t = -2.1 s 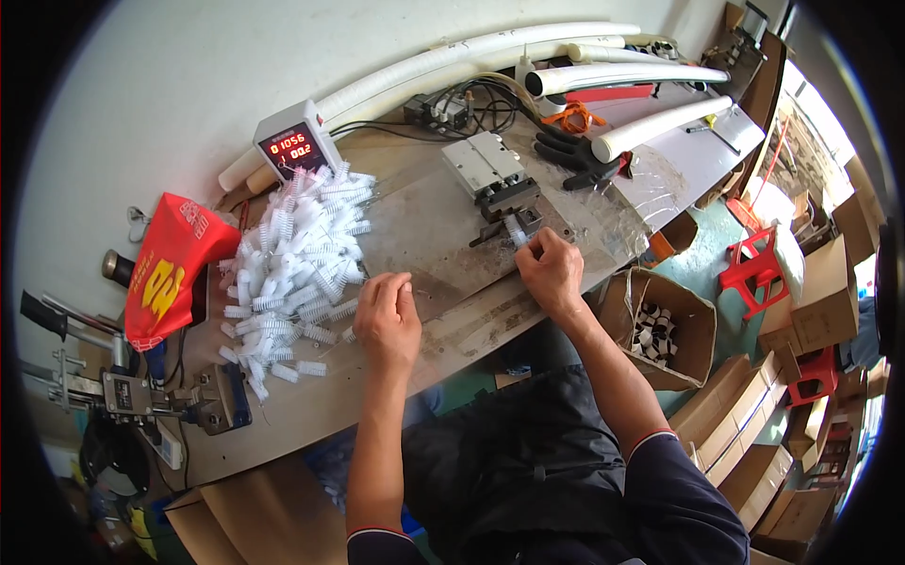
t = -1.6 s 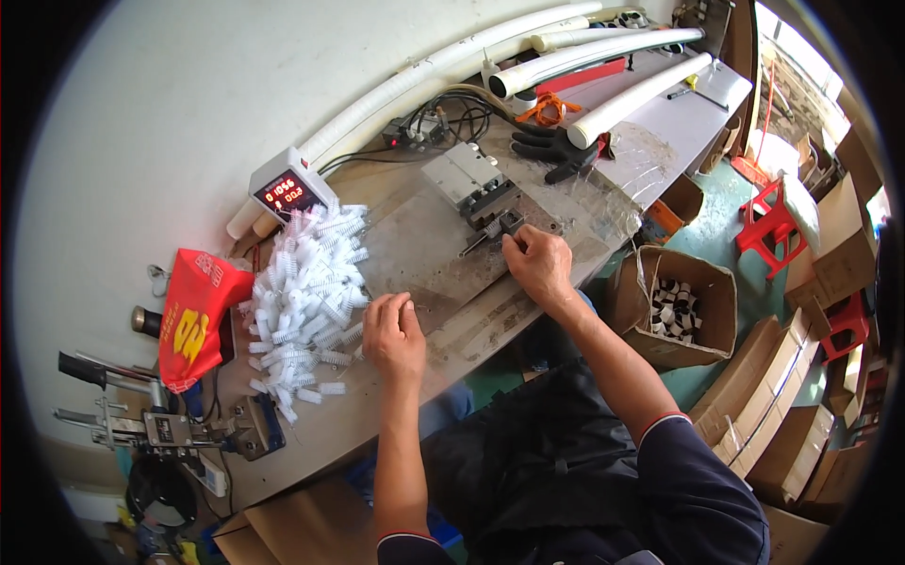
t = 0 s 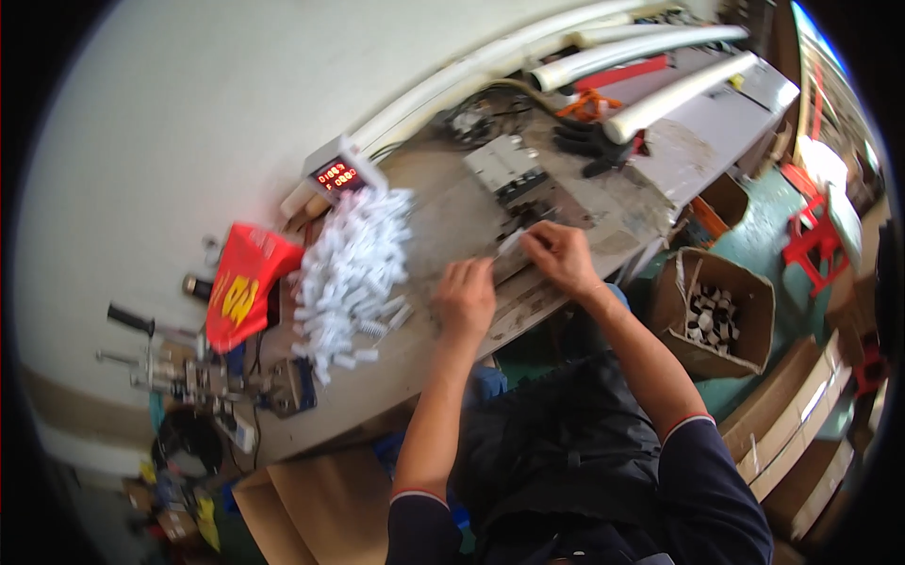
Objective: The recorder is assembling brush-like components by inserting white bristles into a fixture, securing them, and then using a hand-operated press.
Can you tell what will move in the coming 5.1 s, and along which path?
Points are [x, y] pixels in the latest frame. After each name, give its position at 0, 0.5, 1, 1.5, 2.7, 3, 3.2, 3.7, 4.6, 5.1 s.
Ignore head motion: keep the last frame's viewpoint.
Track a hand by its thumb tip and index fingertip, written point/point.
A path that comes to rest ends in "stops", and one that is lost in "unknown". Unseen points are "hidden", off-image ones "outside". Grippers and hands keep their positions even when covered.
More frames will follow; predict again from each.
white bristle brush: [511, 243] [485, 254] [441, 258] [402, 262] [444, 233] [446, 233] [446, 234] [450, 236] [504, 239] [510, 251]
white bristle brush: hidden hidden [409, 309] [410, 252] [544, 220] [545, 221] [545, 220] [558, 230] [525, 223] [525, 223]
left hand: [488, 267]/[488, 261] [478, 275]/[472, 261] [402, 329]/[399, 314] [415, 263]/[413, 259] [452, 241]/[455, 236] [453, 242]/[458, 239] [451, 244]/[455, 244] [455, 246]/[460, 242] [494, 255]/[493, 243] [498, 263]/[499, 252]
right hand: [525, 239]/[528, 238] [525, 248]/[528, 245] [525, 244]/[529, 241] [503, 265]/[503, 260] [557, 237]/[561, 237] [557, 237]/[561, 237] [557, 236]/[562, 236] [548, 229]/[559, 235] [546, 225]/[553, 232] [542, 228]/[546, 231]

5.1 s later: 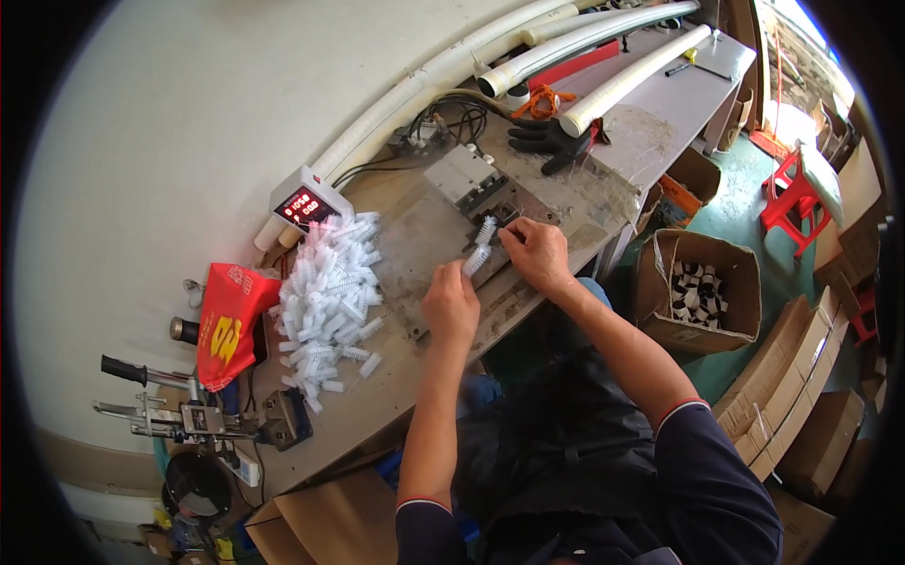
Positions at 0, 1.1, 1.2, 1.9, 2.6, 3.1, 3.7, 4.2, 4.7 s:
white bristle brush: [475, 260] hidden hidden hidden [478, 256] [487, 261] [485, 262] [517, 253] [516, 243]
white bristle brush: [486, 230] [490, 235] [491, 234] [480, 227] [494, 231] [497, 233] [490, 239] [525, 214] [513, 217]
left hand: [465, 274]/[464, 263] [478, 255]/[472, 252] [478, 254]/[473, 250] [474, 248]/[468, 249] [464, 269]/[463, 262] [465, 277]/[467, 260] [467, 273]/[469, 263] [500, 258]/[489, 259] [499, 241]/[488, 243]

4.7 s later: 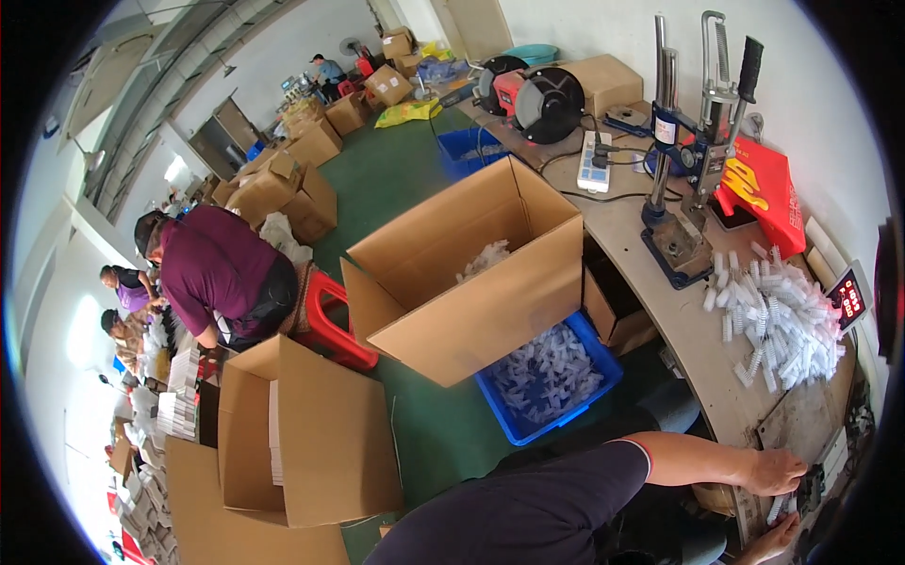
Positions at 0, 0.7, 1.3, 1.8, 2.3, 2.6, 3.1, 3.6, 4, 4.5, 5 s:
white bristle brush: [776, 507] [779, 507] [774, 514] [767, 507] [764, 460] hidden hidden hidden hidden hidden hidden
white bristle brush: [792, 504] [793, 498] [789, 504] [783, 496] [784, 461] hidden hidden hidden hidden hidden hidden
left hand: [783, 493]/[784, 482] [783, 492]/[785, 481] [778, 496]/[779, 488] [775, 488]/[777, 485] [777, 444]/[786, 443] [792, 449]/[781, 448] [792, 468]/[778, 466] [808, 452]/[802, 450] [803, 433]/[788, 437] [767, 345]/[764, 370] [755, 387]/[758, 381]
right hand: [798, 510]/[796, 509] [798, 503]/[797, 500] [790, 516]/[785, 514] [783, 509]/[780, 509] [781, 500]/[788, 499] [773, 521]/[777, 524] [773, 520]/[777, 525] [783, 515]/[781, 516] [784, 516]/[781, 516] [786, 514]/[785, 514] [774, 513]/[777, 515]

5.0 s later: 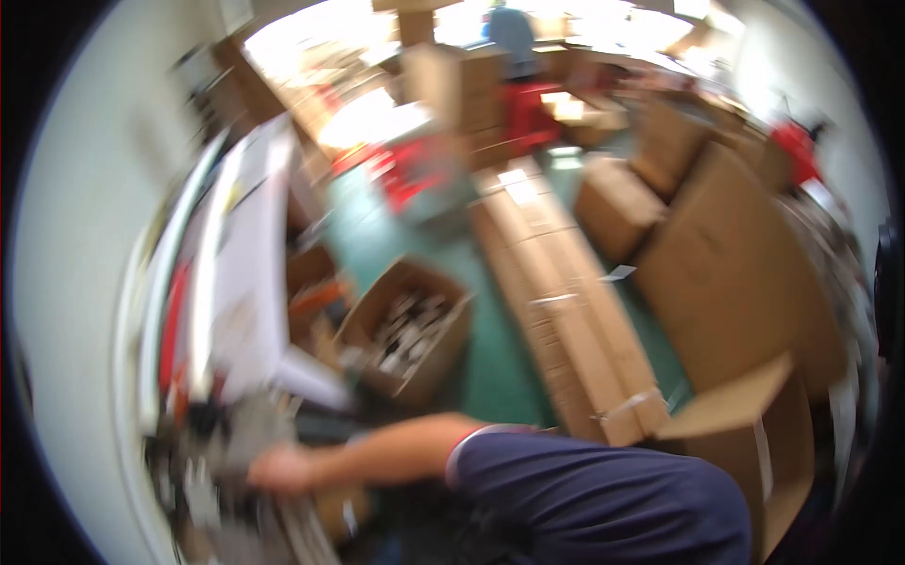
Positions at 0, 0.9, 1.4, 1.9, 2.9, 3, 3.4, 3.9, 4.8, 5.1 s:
white bristle brush: hidden outside outside outside [254, 514] [252, 512] [250, 509] [248, 505] [260, 510] [261, 514]
left hand: outside outside outside [322, 563]/[322, 562] outside outside outside stops
right hand: [266, 495]/[261, 489] [260, 477]/[255, 474] outside/[310, 562] outside/[312, 563] [266, 509]/[270, 503] [266, 508]/[270, 501] [262, 506]/[267, 500] [259, 503]/[263, 495] [259, 510]/[264, 503] [261, 516]/[265, 509]

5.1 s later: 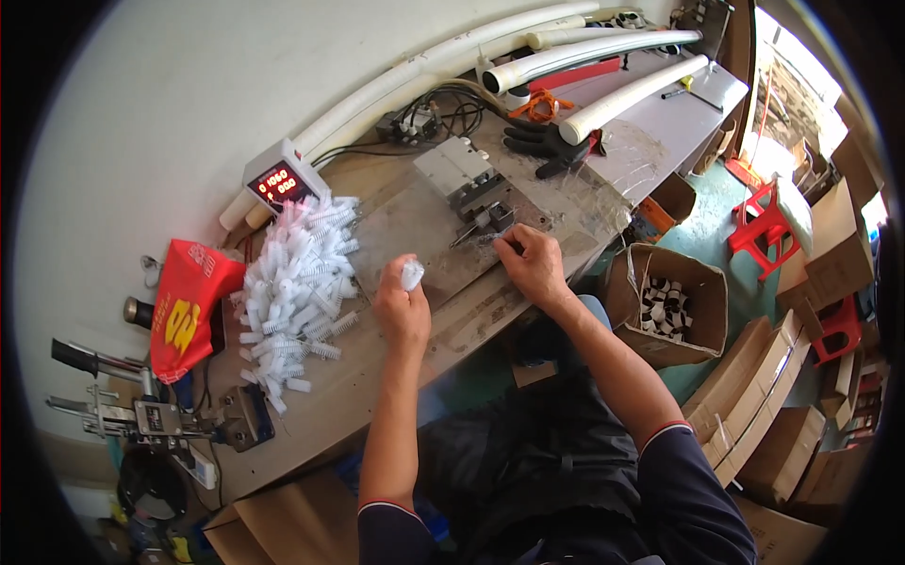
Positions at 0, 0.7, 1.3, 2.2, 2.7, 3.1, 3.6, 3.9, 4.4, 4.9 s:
white bristle brush: [412, 275] [460, 277] [474, 319] [474, 305] [494, 309] [489, 315] [252, 547] hidden hidden hidden
white bristle brush: hidden [448, 267] [457, 304] [459, 285] [485, 287] [477, 292] hidden hidden hidden hidden
white bristle brush: [506, 243] [476, 232] [482, 247] [492, 254] [496, 262] [477, 262] [234, 544] hidden hidden hidden
white bristle brush: hidden hidden hidden hidden hidden hidden hidden hidden [277, 385] [245, 378]
left hand: [415, 274]/[412, 259] [438, 270]/[442, 254] [449, 280]/[454, 268] [449, 281]/[454, 268] [469, 288]/[477, 266] [452, 302]/[455, 285] [250, 548]/[241, 550] [262, 532]/[248, 531] [287, 396]/[271, 387] [251, 404]/[244, 395]
right hand: [500, 242]/[506, 244] [501, 242]/[503, 234] [501, 244]/[495, 228] [508, 254]/[489, 240] [508, 254]/[489, 239] [509, 241]/[498, 227] [510, 236]/[500, 229] [504, 241]/[492, 237] stops

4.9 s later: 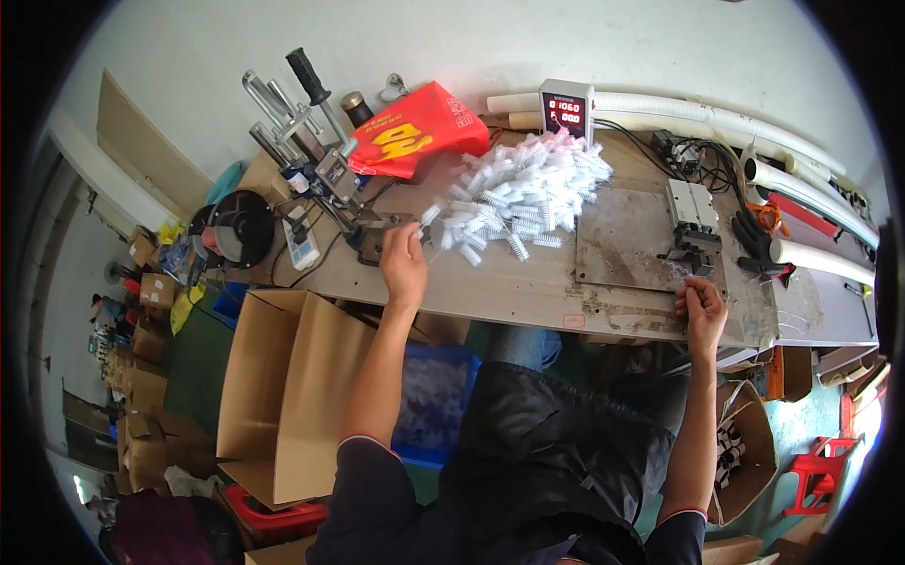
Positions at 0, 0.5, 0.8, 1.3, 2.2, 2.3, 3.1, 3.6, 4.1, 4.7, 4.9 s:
white bristle brush: [430, 215] [516, 204] [566, 219] [658, 264] [690, 274] [689, 273] [693, 272] [693, 285] [688, 286] [681, 262] [680, 272]
left hand: [415, 236]/[416, 225] [502, 219]/[505, 209] [547, 224]/[550, 217] [628, 278]/[636, 269] [619, 229]/[625, 222] [618, 228]/[623, 222] [622, 230]/[628, 223] [618, 230]/[624, 224] [641, 254]/[641, 243] [649, 265]/[656, 260] [650, 267]/[658, 264]
right hand: [691, 289]/[686, 280] [686, 288]/[682, 280] [683, 290]/[679, 281] [653, 277]/[643, 284] [689, 291]/[692, 297] [689, 290]/[692, 297] [694, 288]/[695, 293] [689, 277]/[691, 291] [684, 283]/[687, 294] [690, 285]/[693, 282] [687, 287]/[692, 275]

